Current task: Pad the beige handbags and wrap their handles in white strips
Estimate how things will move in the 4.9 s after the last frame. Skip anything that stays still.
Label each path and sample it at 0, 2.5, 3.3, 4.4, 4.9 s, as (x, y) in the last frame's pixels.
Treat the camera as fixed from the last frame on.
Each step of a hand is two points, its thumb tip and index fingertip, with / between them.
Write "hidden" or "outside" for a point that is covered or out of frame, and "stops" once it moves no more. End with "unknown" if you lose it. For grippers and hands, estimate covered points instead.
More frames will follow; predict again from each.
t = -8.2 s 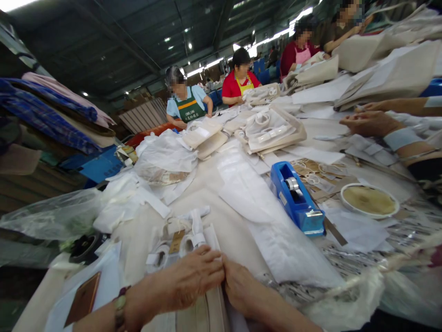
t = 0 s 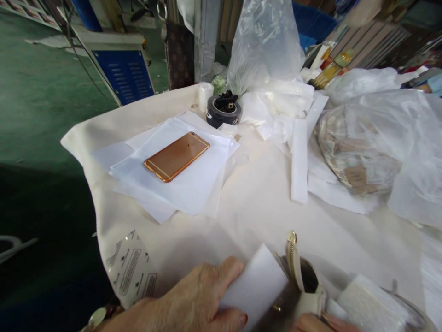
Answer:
white foam padding strip: (254, 284) (270, 292) (255, 301) (255, 287) (262, 287)
left hand: (237, 321)/(244, 287) (304, 321)/(298, 261) (292, 316)/(280, 298) (268, 288)/(260, 283) (292, 289)/(278, 280)

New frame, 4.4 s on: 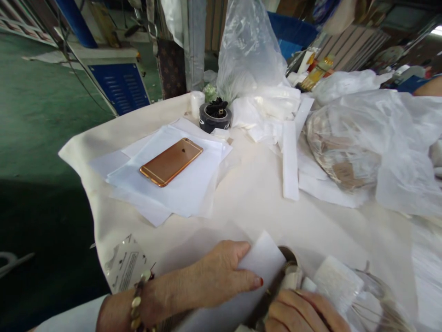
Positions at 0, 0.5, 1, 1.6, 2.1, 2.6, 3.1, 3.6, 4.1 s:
white foam padding strip: (249, 281) (255, 281) (236, 299) (208, 320) (218, 317) (233, 293) (235, 294) hidden hidden
left hand: (261, 282)/(253, 277) (282, 280)/(271, 274) (274, 283)/(273, 284) (271, 295)/(273, 298) outside outside outside outside/(230, 301) outside/(249, 266)

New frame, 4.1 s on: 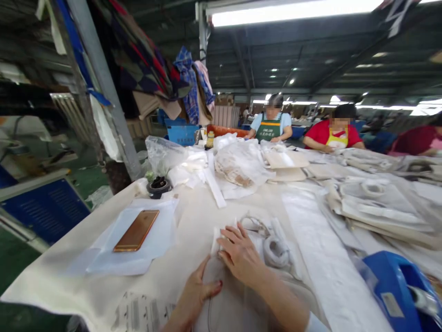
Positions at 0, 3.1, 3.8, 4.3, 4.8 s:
beige handbag with wrapped handles: (242, 286) (287, 144) stops
beige handbag with coiled straps: (376, 205) (385, 209) (409, 207) (277, 220) (256, 280)
left hand: (220, 279)/(214, 253) (357, 193)/(347, 199) (355, 179)/(345, 179) (243, 218)/(244, 217) (220, 220)/(217, 217)
right hand: (224, 247)/(219, 242) (417, 197)/(411, 207) outside unknown

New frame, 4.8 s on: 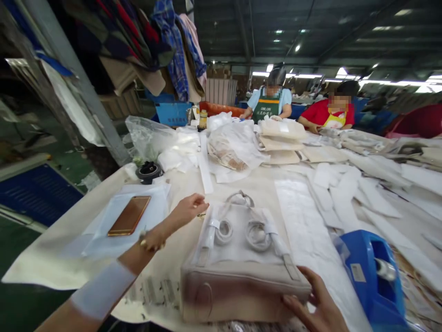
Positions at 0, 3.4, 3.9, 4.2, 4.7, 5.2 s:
beige handbag with coiled straps: (243, 258) hidden (221, 227) (230, 257) (230, 256) (225, 258)

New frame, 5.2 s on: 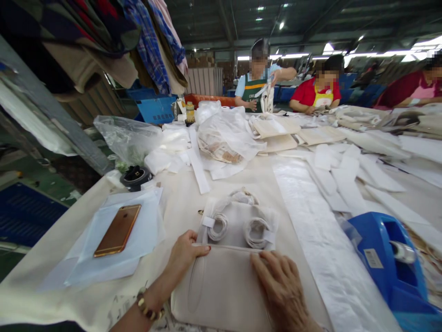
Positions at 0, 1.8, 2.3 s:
beige handbag with coiled straps: (229, 266) (230, 258) (242, 261)
left hand: (210, 247)/(199, 243) (206, 270)/(214, 259) (213, 269)/(213, 266)

